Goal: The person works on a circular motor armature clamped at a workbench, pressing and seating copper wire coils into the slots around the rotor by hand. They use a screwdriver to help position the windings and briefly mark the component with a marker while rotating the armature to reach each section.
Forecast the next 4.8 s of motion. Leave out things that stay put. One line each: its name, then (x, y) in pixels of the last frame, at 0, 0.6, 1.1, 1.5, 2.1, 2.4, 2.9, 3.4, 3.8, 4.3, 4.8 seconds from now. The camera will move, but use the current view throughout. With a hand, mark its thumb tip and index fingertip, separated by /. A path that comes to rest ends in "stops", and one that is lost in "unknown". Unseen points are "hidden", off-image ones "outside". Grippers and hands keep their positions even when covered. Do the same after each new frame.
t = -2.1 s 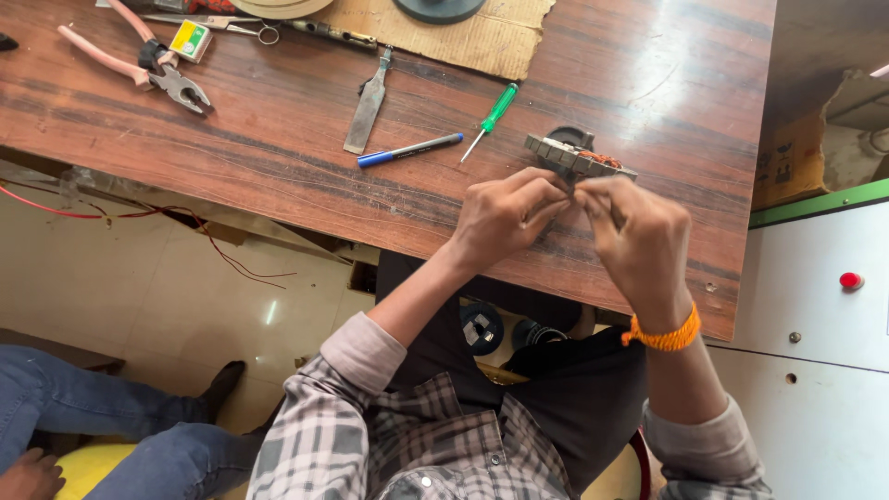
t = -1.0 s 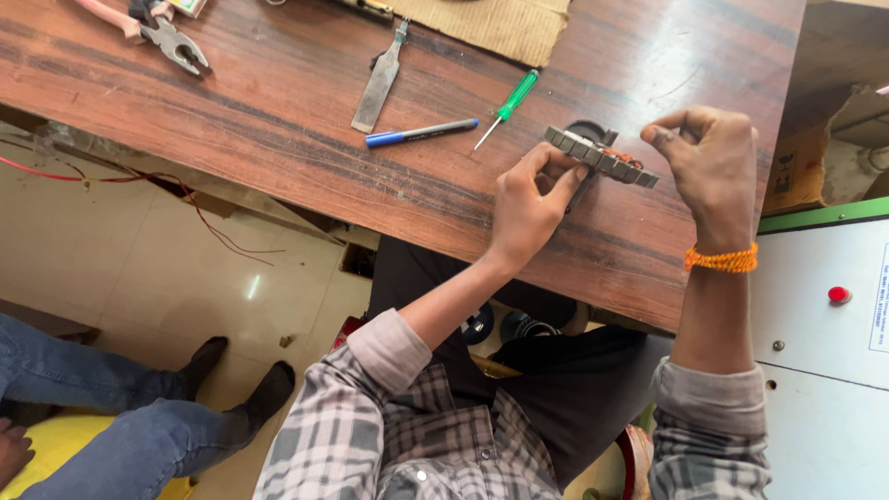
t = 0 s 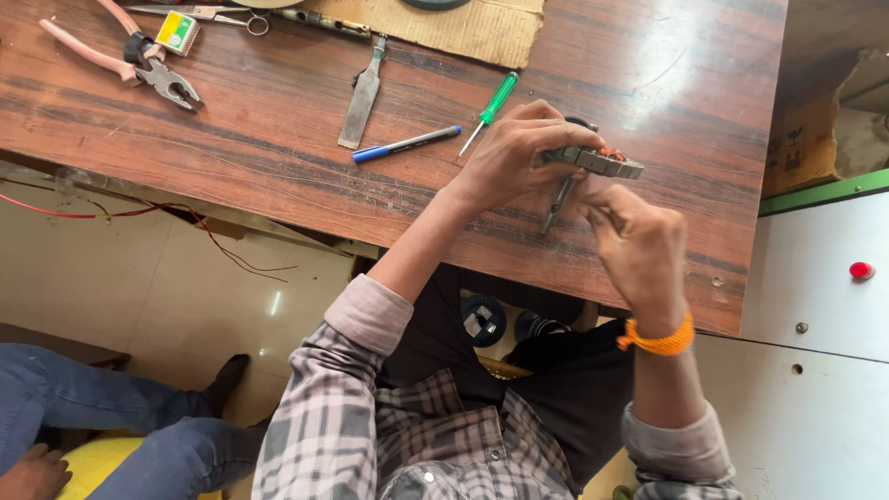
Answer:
round slotted motor armature with copper coils: (593, 161) (583, 154) (569, 151) (583, 153) (596, 165) (593, 163) (605, 161) (588, 156) stops
blue and grey marker pen: (406, 144) (406, 144) (406, 144) (406, 144) (406, 144) (406, 144) (406, 144) (420, 141) (569, 315) (621, 428) (767, 287)
left hand: (591, 179)/(614, 138) (545, 189)/(559, 183) (569, 188)/(561, 186) (574, 179)/(567, 180) (594, 184)/(615, 145) (580, 178)/(601, 145) (588, 180)/(600, 143) (423, 150)/(415, 126) (531, 333)/(531, 315) (552, 448)/(563, 421) (507, 231)/(530, 217)
right hand: (586, 203)/(583, 200) (590, 227)/(590, 208) (606, 146)/(607, 141) (616, 118)/(620, 116) (658, 117)/(662, 112) (659, 157)/(665, 151) (586, 209)/(586, 202) (578, 264)/(601, 240) (559, 333)/(541, 288) (637, 442)/(582, 365) (719, 272)/(720, 266)

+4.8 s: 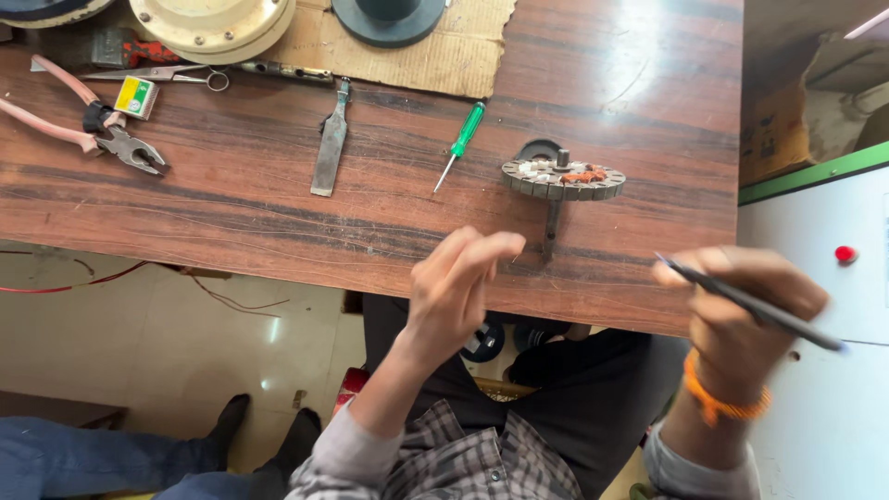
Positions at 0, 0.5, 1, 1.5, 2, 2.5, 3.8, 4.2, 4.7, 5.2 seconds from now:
round slotted motor armature with copper coils: (563, 179) (578, 187) (576, 189) (577, 190) (577, 189) (577, 191) (538, 180) (535, 169) (563, 182) (563, 182)
blue and grey marker pen: (750, 303) (679, 216) (681, 243) (666, 254) (678, 239) (668, 251) (578, 183) (541, 151) (398, 70) (415, 91)
left hand: (491, 259)/(511, 244) (563, 225)/(573, 193) (566, 237)/(577, 202) (568, 239)/(577, 202) (572, 240)/(578, 202) (572, 240)/(578, 202) (528, 143)/(549, 191) (506, 133)/(580, 138) (411, 63)/(393, 58) (429, 79)/(421, 67)
right hand: (703, 283)/(705, 274) (607, 216)/(615, 197) (599, 238)/(612, 225) (594, 241)/(607, 228) (599, 232)/(614, 220) (592, 239)/(604, 225) (539, 182)/(544, 160) (511, 159)/(521, 149) (693, 83)/(682, 105) (659, 87)/(649, 104)

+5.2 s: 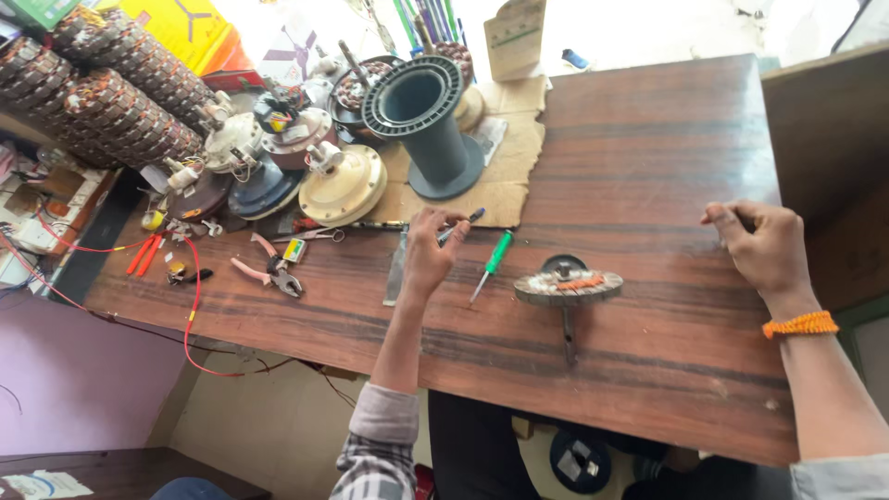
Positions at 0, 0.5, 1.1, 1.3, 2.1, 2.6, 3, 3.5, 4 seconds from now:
left hand: (475, 215)/(470, 207) (504, 234)/(502, 229) (505, 229)/(501, 228) (503, 231)/(502, 230) (567, 315)/(580, 272) (561, 305)/(570, 275) (568, 303)/(575, 274) (574, 308)/(570, 280) (568, 306)/(568, 282)
right hand: (698, 193)/(698, 208) (689, 199)/(692, 206) (697, 199)/(701, 209) (704, 208)/(694, 207) (674, 201)/(685, 206) (666, 202)/(682, 213) (630, 306)/(612, 317) (588, 332)/(591, 346) (573, 332)/(571, 330)

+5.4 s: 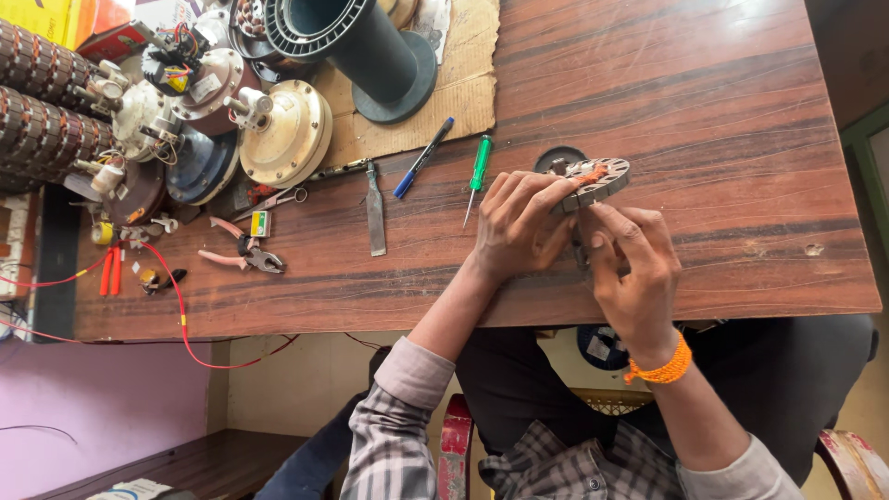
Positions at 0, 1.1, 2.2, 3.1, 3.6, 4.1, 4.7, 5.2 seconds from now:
round slotted motor armature with copper coils: (586, 185) (591, 189) (581, 184) (591, 201) (583, 185) (576, 187) (587, 213) (593, 242)
left hand: (574, 214)/(572, 179) (581, 209)/(589, 170) (572, 217)/(569, 156) (572, 224)/(574, 193) (565, 204)/(567, 174) (556, 205)/(559, 176) (573, 243)/(565, 198) (589, 268)/(581, 238)
right hand: (598, 231)/(598, 203) (645, 240)/(604, 205) (626, 194)/(611, 134) (596, 221)/(589, 180) (572, 195)/(576, 153) (565, 197)/(573, 153) (619, 232)/(603, 190) (620, 261)/(620, 224)

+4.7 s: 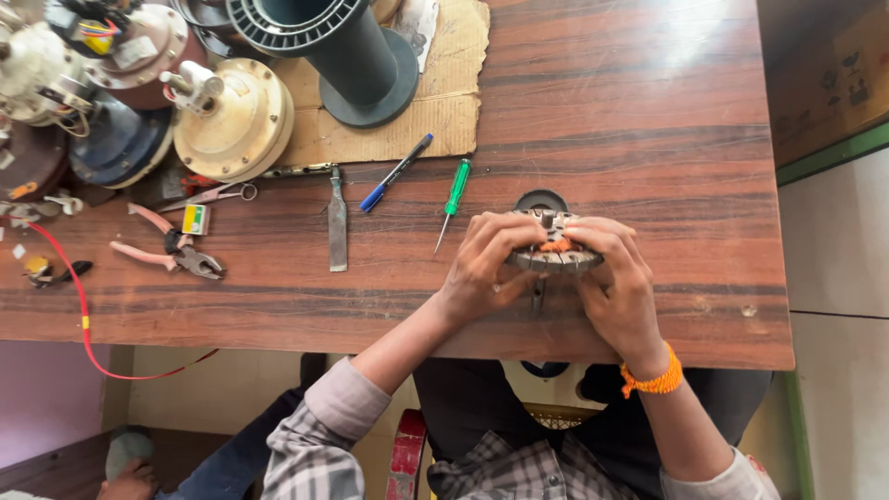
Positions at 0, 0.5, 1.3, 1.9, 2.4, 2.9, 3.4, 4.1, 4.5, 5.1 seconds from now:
round slotted motor armature with copper coils: (553, 247) (554, 274) (552, 260) (545, 260) (540, 250) (544, 253) (537, 258) (548, 260) stops
left hand: (536, 273)/(536, 232) (548, 298)/(545, 271) (548, 272)/(545, 261) (546, 265)/(533, 257) (512, 280)/(519, 255) (536, 262)/(531, 245) (520, 232)/(532, 240) (524, 267)/(512, 263) (511, 257)/(519, 255) (511, 248)/(521, 254)
right hand: (579, 267)/(571, 229) (576, 293)/(583, 262) (557, 280)/(565, 247) (556, 282)/(563, 246) (564, 269)/(563, 235) (558, 269)/(559, 236) (555, 275)/(555, 239) stops

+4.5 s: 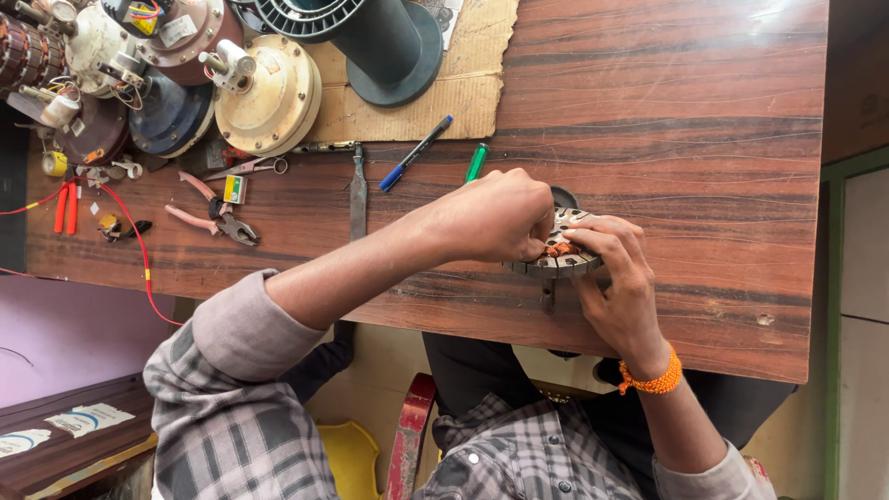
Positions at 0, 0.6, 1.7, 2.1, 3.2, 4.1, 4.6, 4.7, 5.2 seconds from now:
left hand: (526, 243)/(535, 242) (528, 234)/(538, 240) (545, 249)/(549, 240) (547, 226)/(554, 221) (528, 225)/(524, 228) (528, 242)/(530, 240) (523, 241)/(528, 244) (525, 242)/(528, 244) (528, 248)/(532, 243)
right hand: (573, 266)/(569, 231) (575, 265)/(573, 231) (577, 261)/(582, 231) (580, 249)/(585, 219) (571, 258)/(574, 225) stops

